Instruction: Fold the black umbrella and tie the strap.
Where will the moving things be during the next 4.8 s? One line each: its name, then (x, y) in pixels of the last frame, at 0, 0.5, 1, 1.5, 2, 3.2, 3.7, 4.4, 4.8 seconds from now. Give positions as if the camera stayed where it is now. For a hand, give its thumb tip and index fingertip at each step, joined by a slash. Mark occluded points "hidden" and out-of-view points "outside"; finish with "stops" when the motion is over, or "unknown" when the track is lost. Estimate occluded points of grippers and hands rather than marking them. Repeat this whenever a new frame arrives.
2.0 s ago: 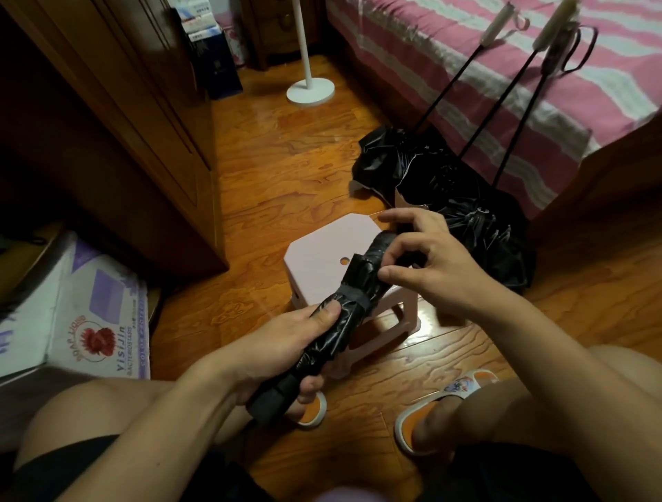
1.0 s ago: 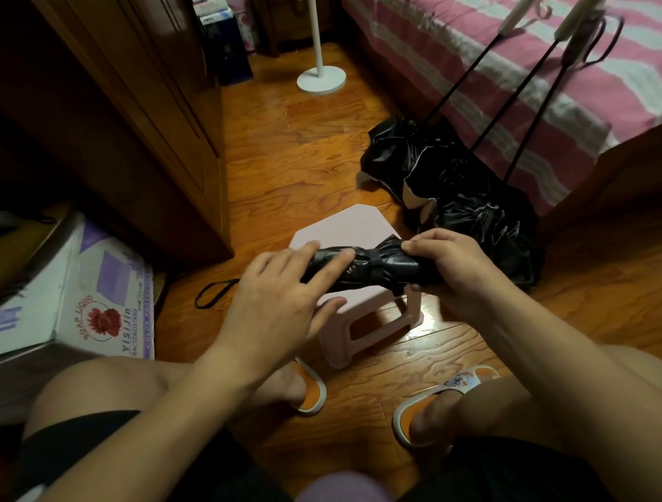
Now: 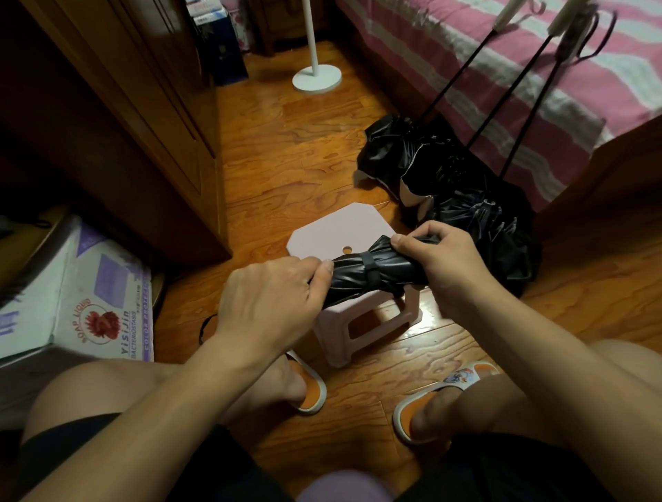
black folding umbrella: (343, 276) (346, 291) (351, 293) (343, 259) (334, 266) stops
left hand: (327, 258)/(311, 279) (336, 328)/(362, 264) (330, 302)/(341, 273) (338, 280)/(346, 237) (330, 279)/(332, 255) (323, 262)/(316, 265) (326, 269)/(316, 267) (314, 253)/(313, 262) (321, 250)/(311, 261)
right hand: (391, 237)/(402, 245) (392, 251)/(408, 256) (393, 224)/(396, 242) (394, 225)/(394, 241) (351, 261)/(360, 248) (361, 256)/(360, 249) (351, 262)/(355, 257) (360, 246)/(360, 255) (365, 248)/(366, 261)

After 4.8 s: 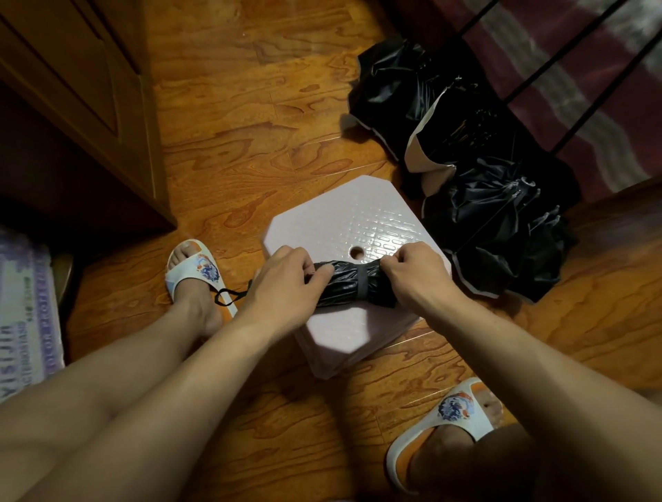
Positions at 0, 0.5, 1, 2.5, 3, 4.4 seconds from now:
left hand: (324, 261)/(309, 278) (316, 257)/(309, 257) (323, 293)/(314, 287) (318, 255)/(311, 262) (303, 278)/(321, 283) (313, 247)/(314, 256)
right hand: (387, 256)/(391, 278) (379, 284)/(383, 274) (381, 283)/(377, 268) (384, 254)/(388, 258) (379, 290)/(389, 285) (393, 252)/(393, 266)

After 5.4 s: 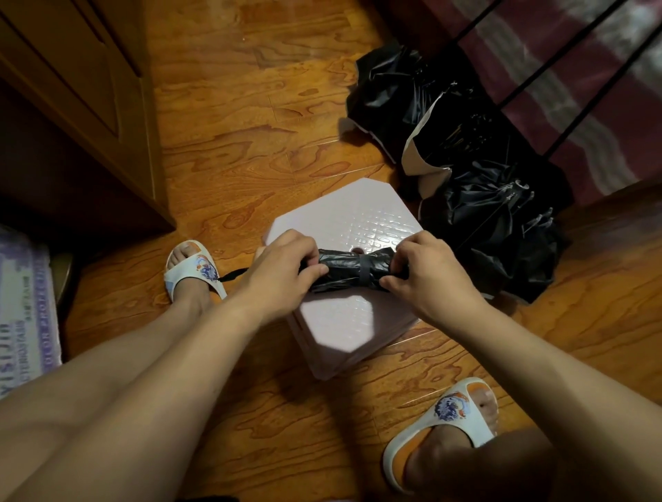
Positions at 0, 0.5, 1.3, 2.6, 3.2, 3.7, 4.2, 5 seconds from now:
left hand: (324, 264)/(316, 267) (309, 244)/(303, 257) (339, 277)/(321, 279) (324, 252)/(321, 262) (322, 246)/(322, 248) (331, 261)/(332, 251) (329, 277)/(330, 267) (324, 247)/(320, 258)
right hand: (378, 279)/(390, 275) (384, 256)/(386, 269) (380, 293)/(388, 278) (383, 264)/(395, 276) (395, 253)/(393, 250) (384, 295)/(394, 274) (383, 281)/(392, 271) (392, 249)/(403, 271)

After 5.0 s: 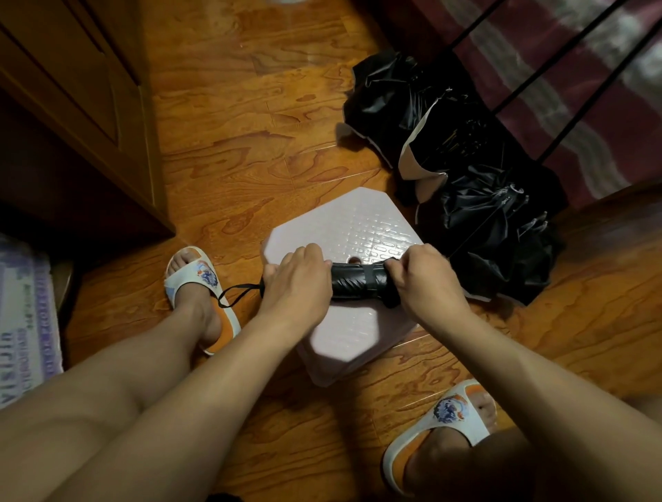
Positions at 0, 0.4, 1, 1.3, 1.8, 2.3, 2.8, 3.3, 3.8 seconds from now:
black folding umbrella: (346, 282) (349, 282) (346, 272) (348, 266) (346, 264) (341, 276) (344, 286) (346, 294) (345, 293)
left hand: (322, 253)/(318, 264) (328, 293)/(340, 266) (311, 260)/(322, 255) (350, 292)/(343, 267) (334, 259)/(327, 266) (327, 250)/(315, 266) (331, 280)/(326, 285) (333, 315)/(323, 313) (328, 300)/(324, 304)
right hand: (389, 255)/(399, 276) (393, 249)/(400, 246) (384, 297)/(386, 257) (386, 257)/(390, 257) (390, 255)/(393, 263) (389, 256)/(391, 261) (401, 278)/(395, 281) (394, 292)/(392, 266) (398, 294)/(399, 279)

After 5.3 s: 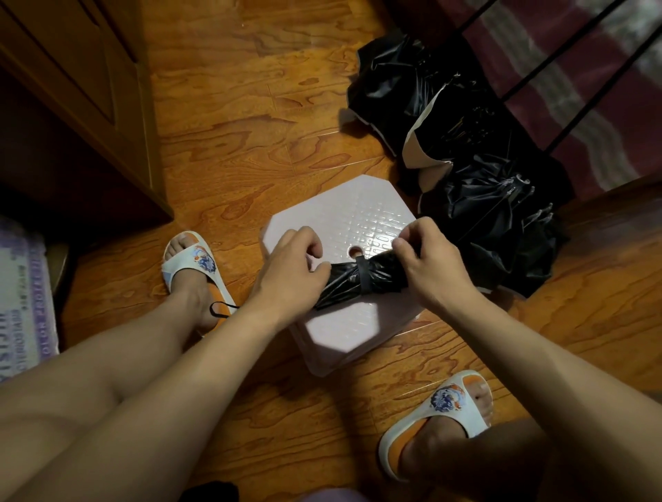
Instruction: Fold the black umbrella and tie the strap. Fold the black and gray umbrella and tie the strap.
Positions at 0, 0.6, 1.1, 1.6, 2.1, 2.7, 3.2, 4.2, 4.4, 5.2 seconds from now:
black folding umbrella: (339, 282) (344, 287) (342, 283) (341, 281) (334, 280) (333, 281) hidden outside outside hidden
left hand: (323, 261)/(320, 260) (335, 271)/(324, 282) (330, 265)/(320, 264) (332, 290)/(319, 285) (306, 272)/(327, 260) (326, 308)/(311, 302) outside outside outside (424, 232)/(435, 193)
right hand: (389, 238)/(396, 241) (393, 260)/(399, 277) (393, 255)/(396, 250) (383, 271)/(388, 267) (381, 254)/(369, 247) (406, 264)/(374, 225) unknown

